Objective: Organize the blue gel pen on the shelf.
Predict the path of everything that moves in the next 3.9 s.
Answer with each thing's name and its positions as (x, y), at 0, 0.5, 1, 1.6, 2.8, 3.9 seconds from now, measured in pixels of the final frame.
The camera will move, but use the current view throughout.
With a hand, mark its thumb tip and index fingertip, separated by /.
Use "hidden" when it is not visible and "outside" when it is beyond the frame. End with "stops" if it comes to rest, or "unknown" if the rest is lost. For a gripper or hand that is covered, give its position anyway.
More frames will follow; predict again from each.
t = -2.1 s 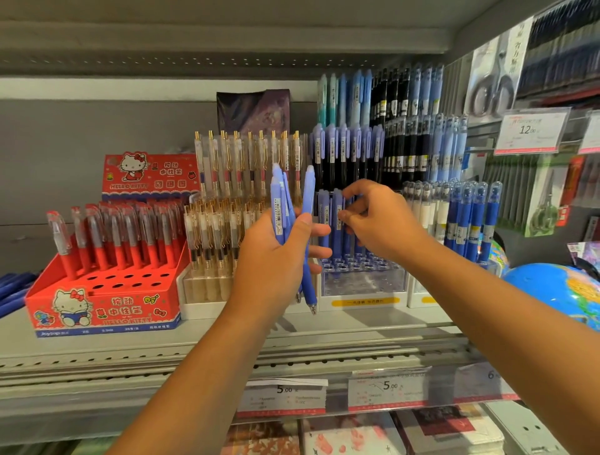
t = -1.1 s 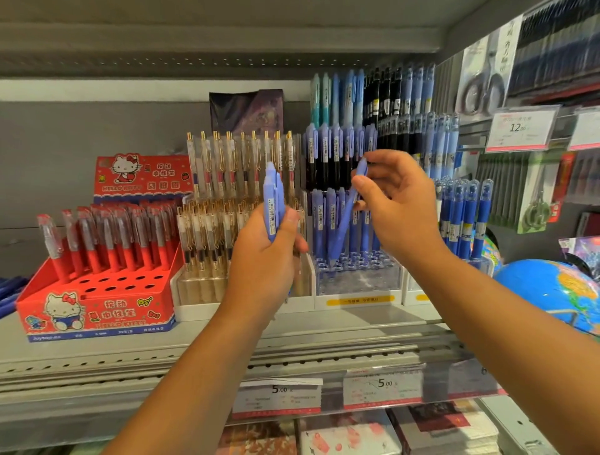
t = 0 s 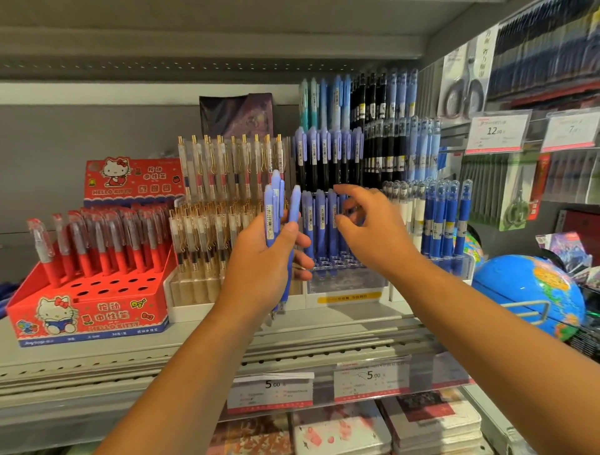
small bunch of blue gel pens: (275, 239) (290, 244) (278, 240) (279, 247) (287, 239) (311, 243)
blue gel pen: (290, 244) (304, 258) (354, 203) (348, 223) hidden (346, 223)
blue gel pen: hidden hidden hidden (298, 227) (334, 215) (355, 221)
left hand: (293, 219)/(302, 211) (309, 230)/(321, 221) (295, 218)/(303, 230) (296, 224)/(307, 219) (301, 223)/(318, 222) (313, 227)/(323, 215)
right hand: (338, 212)/(335, 181) (317, 222)/(312, 209) (366, 176)/(372, 158) (351, 198)/(354, 184) (339, 193)/(344, 170) (354, 208)/(360, 188)

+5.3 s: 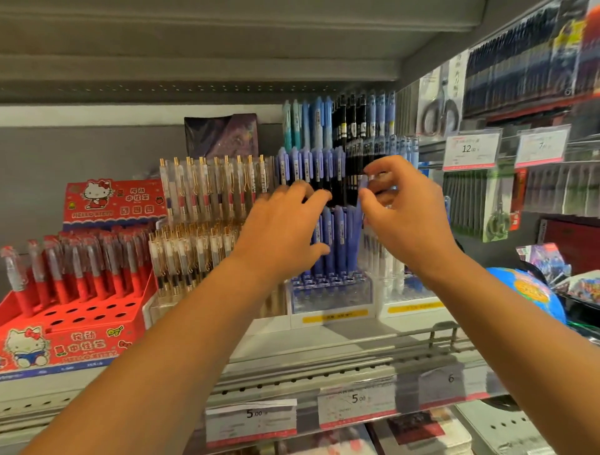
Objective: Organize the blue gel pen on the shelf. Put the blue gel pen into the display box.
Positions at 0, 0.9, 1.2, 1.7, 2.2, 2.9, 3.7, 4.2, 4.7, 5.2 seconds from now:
left hand: (330, 244)/(327, 187) (319, 245)/(326, 186) (319, 246)/(325, 187) (274, 295)/(270, 245) outside outside outside outside outside outside
right hand: (362, 185)/(364, 172) (365, 220)/(357, 205) (357, 236)/(353, 195) (315, 288)/(302, 255) outside outside (11, 309)/(33, 310) (7, 323)/(9, 318) outside outside

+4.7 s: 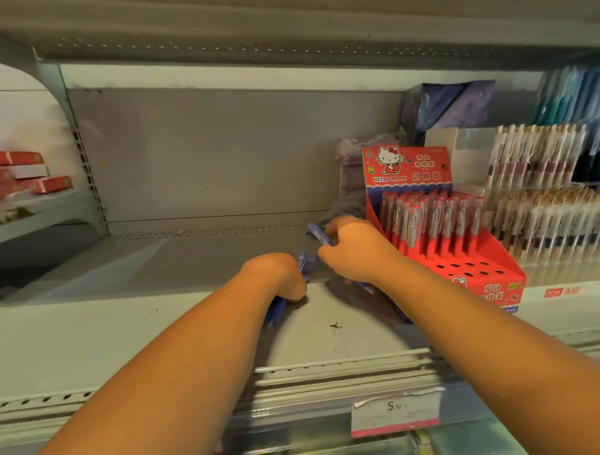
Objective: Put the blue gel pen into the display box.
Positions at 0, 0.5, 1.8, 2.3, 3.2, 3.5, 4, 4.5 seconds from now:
large bunch of blue gel pens: (288, 291) (381, 212) outside outside outside outside outside outside
blue gel pen: (339, 257) (521, 224) outside outside outside stops
left hand: (288, 291)/(285, 291) (399, 221)/(402, 215) outside outside outside outside outside outside/(599, 198)
right hand: (325, 247)/(330, 245) (500, 207)/(479, 189) outside outside outside outside outside outside

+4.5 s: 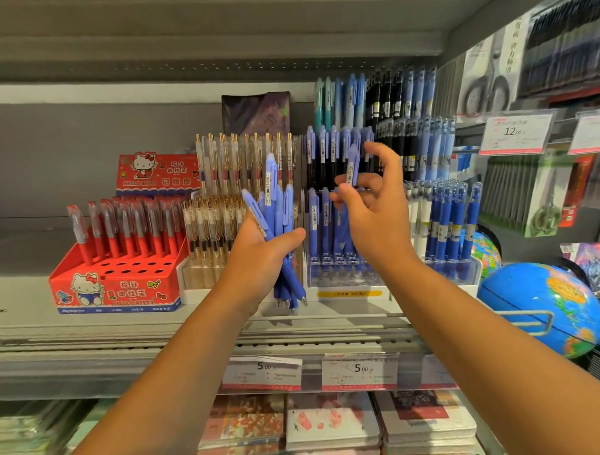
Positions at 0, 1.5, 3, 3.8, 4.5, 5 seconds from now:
blue gel pen: (348, 197) hidden (326, 227) stops
blue gel pen: hidden hidden (348, 218) (339, 227) stops
blue gel pen: hidden hidden hidden (290, 248) (305, 254) (341, 223)
left hand: (298, 229)/(281, 205) (302, 223)/(292, 196) (285, 214)/(284, 205) (291, 216)/(291, 205) (310, 223)/(302, 204) (286, 216)/(288, 212)
right hand: (345, 182)/(357, 149) (306, 201)/(304, 187) (360, 195)/(356, 168) (347, 209)/(338, 188) (314, 222)/(303, 213) (351, 191)/(356, 177)

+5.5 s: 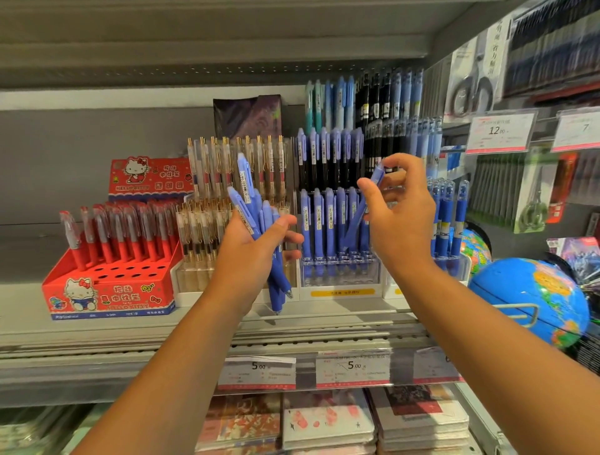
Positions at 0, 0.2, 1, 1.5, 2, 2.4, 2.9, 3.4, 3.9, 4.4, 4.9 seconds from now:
blue gel pen: (362, 208) (352, 216) (343, 227) stops
blue gel pen: hidden hidden (285, 260) (288, 263) (306, 243) (354, 208) (358, 216) (354, 225) hidden hidden hidden
blue gel pen: hidden hidden hidden hidden hidden hidden hidden (287, 248) (289, 248) (292, 257) (334, 227)
left hand: (284, 217)/(280, 209) (282, 217)/(277, 206) (286, 217)/(289, 210) (290, 218)/(295, 213) (293, 221)/(302, 214) (286, 218)/(295, 209) (285, 218)/(295, 207) (289, 221)/(299, 212) (289, 218)/(292, 207) (298, 224)/(295, 210) (286, 220)/(295, 219)
right hand: (364, 177)/(382, 163) (349, 186)/(360, 178) (339, 207)/(344, 188) (287, 249)/(298, 223) (313, 227)/(315, 216) (365, 188)/(371, 164) (367, 200)/(364, 179) (370, 217)/(361, 198) (347, 209)/(344, 192) (302, 221)/(298, 212) (338, 194)/(340, 179)

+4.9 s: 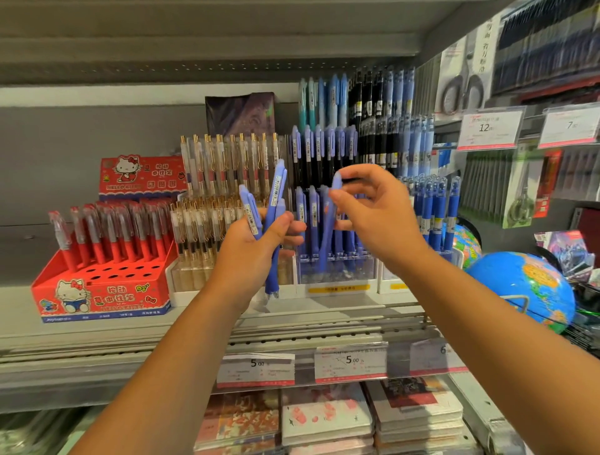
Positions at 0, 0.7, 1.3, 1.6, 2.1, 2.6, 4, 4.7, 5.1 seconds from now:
large bunch of blue gel pens: (267, 233) (271, 234) (273, 235) (272, 235) (269, 234) (263, 231) (256, 240) (272, 246) (265, 242)
blue gel pen: (330, 223) (365, 215) (361, 219) (361, 221) hidden hidden hidden hidden hidden
blue gel pen: hidden hidden (284, 251) (283, 252) (283, 250) (287, 244) (302, 228) hidden hidden
blue gel pen: hidden hidden hidden hidden (277, 210) (272, 208) (273, 206) (301, 217) (323, 213)
left hand: (283, 218)/(291, 216) (286, 219)/(297, 217) (289, 220)/(297, 217) (289, 220)/(297, 220) (289, 219)/(297, 213) (281, 213)/(296, 214) (269, 211)/(278, 206) (297, 229)/(302, 216) (281, 215)/(296, 216)
right hand: (334, 191)/(336, 175) (363, 190)/(369, 174) (364, 201)/(371, 193) (376, 212)/(375, 193) (300, 218)/(299, 208) (297, 219)/(295, 210) (307, 204)/(307, 197) (305, 195)/(315, 184) (335, 186)/(345, 165)

